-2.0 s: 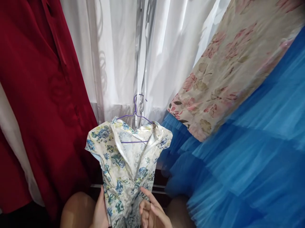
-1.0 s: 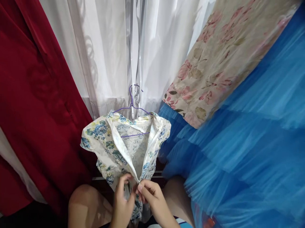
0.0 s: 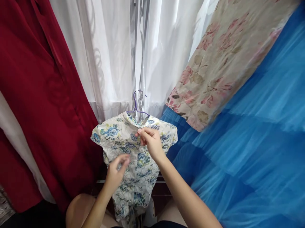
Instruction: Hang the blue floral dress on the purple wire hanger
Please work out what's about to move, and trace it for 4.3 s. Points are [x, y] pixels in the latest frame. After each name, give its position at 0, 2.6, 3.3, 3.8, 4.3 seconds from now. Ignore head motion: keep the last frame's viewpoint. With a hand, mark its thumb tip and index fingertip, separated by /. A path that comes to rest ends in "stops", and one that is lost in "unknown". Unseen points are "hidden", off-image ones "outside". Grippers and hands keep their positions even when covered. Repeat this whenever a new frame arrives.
blue floral dress: [134, 165] [176, 171] [142, 169] [135, 157] [136, 158]
left hand: [128, 161]/[130, 156] [157, 209]/[153, 202] [119, 172]/[117, 167] [99, 124]/[102, 122] [109, 117]/[109, 115]
right hand: [139, 130]/[137, 138] [182, 132]/[181, 130] [155, 123]/[150, 123] [154, 124]/[152, 125] [163, 122]/[159, 127]

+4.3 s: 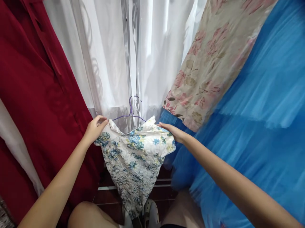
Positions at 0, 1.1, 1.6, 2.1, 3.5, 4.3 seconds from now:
blue floral dress: [135, 161] [111, 220] [130, 213] [137, 165] [137, 170] [138, 173]
purple wire hanger: [132, 120] hidden [135, 190] [152, 123] [142, 124] [142, 124]
right hand: [159, 124]/[155, 129] [152, 201]/[148, 158] [152, 198]/[150, 168] [165, 140]/[168, 124] [145, 178]/[147, 187] [151, 184]/[154, 194]

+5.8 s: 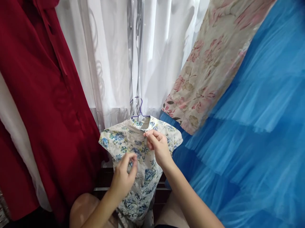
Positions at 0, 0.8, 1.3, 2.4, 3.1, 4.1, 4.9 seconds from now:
blue floral dress: [141, 166] [141, 152] [149, 167] [152, 210] [139, 187] [130, 165] [143, 162]
purple wire hanger: [140, 118] [140, 118] [140, 118] [140, 118] [140, 118] [140, 127] [141, 122]
left hand: [135, 162]/[138, 156] [111, 116]/[113, 120] [119, 145]/[118, 149] [138, 194]/[129, 203] [102, 185]/[104, 186] [117, 128]/[119, 129] [116, 124]/[120, 123]
right hand: [148, 132]/[146, 135] [148, 146]/[151, 151] [163, 159]/[167, 164] [170, 189]/[162, 198] [160, 148]/[159, 137] [147, 144]/[146, 148] [173, 135]/[172, 135]

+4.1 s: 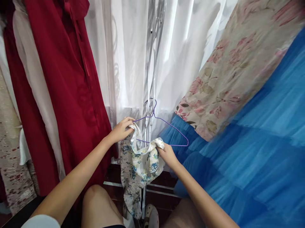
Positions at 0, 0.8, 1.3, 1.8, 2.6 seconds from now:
blue floral dress: [141, 165] [154, 163] [153, 163] [155, 166] [141, 166]
purple wire hanger: [155, 128] [155, 123] [151, 122] stops
left hand: [131, 128]/[133, 129] [130, 124]/[134, 123] [123, 125]/[124, 124] [128, 150]/[131, 145] [126, 146]/[129, 141]
right hand: [158, 146]/[157, 150] [187, 140]/[185, 140] unknown

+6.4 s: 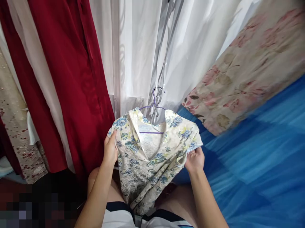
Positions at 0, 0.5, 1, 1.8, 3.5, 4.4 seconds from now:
blue floral dress: [150, 161] [147, 162] [143, 158] [146, 150] [151, 163] [180, 196]
left hand: [118, 131]/[117, 127] [132, 144]/[129, 138] [125, 152]/[116, 145] [141, 169]/[142, 171] unknown

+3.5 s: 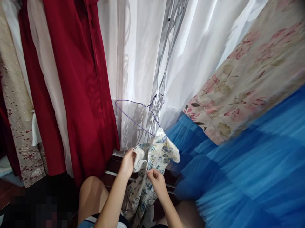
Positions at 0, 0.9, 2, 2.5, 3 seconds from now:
blue floral dress: [150, 171] [179, 208] [147, 151] [150, 155] [157, 163]
purple wire hanger: [144, 115] [144, 115] [151, 117] [153, 118] [153, 118]
right hand: [147, 172]/[149, 175] [204, 187]/[205, 185] [166, 123]/[164, 125] [168, 161]/[161, 160] [162, 195]/[164, 191]

